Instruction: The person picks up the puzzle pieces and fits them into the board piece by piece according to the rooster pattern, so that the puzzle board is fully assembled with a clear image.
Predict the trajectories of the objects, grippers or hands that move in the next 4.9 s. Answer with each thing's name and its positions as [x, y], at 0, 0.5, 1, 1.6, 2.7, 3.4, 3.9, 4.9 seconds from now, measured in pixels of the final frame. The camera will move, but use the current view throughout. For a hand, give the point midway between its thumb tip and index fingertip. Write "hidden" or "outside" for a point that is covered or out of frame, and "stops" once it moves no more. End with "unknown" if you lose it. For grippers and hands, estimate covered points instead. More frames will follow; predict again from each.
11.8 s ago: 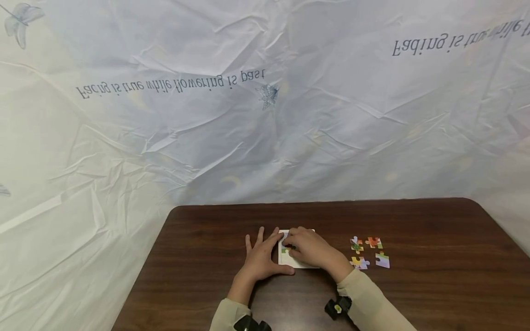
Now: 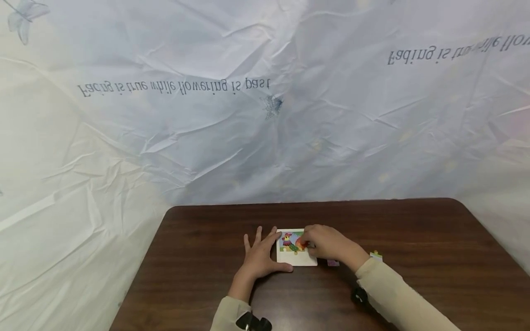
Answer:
pink and lilac corner puzzle piece: [333, 262] [333, 262] [333, 262] [333, 262] [340, 269] [328, 257] [322, 251] [300, 251]
right hand: [307, 250] [306, 249] [306, 246] [306, 246] [334, 266] [331, 261] [326, 255] [301, 253]

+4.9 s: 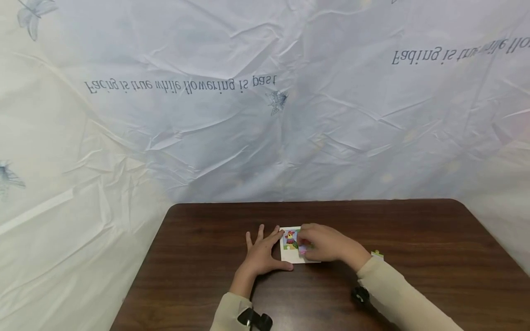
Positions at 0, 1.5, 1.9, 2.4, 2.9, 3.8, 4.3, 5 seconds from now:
pink and lilac corner puzzle piece: [304, 250] [289, 256] stops
yellow and lilac puzzle piece: hidden [357, 258] [357, 258] [357, 258] [355, 260] [339, 253] [312, 249] [299, 254]
right hand: [304, 253] [289, 259] [295, 254] [343, 253] [357, 265] [341, 259] [315, 256] [302, 259]

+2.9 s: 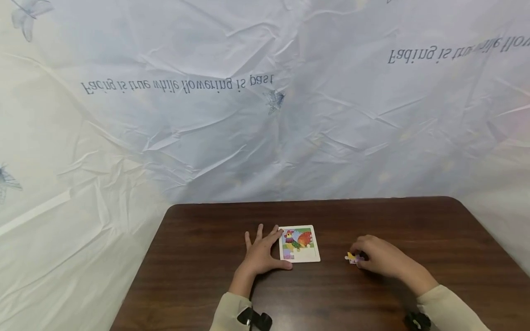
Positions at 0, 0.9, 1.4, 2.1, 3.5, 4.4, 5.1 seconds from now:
yellow and lilac puzzle piece: [354, 258] [337, 252] [311, 249] [298, 253] stops
right hand: [355, 264] [339, 258] [314, 255] [301, 258] [300, 260] [353, 250] [375, 262]

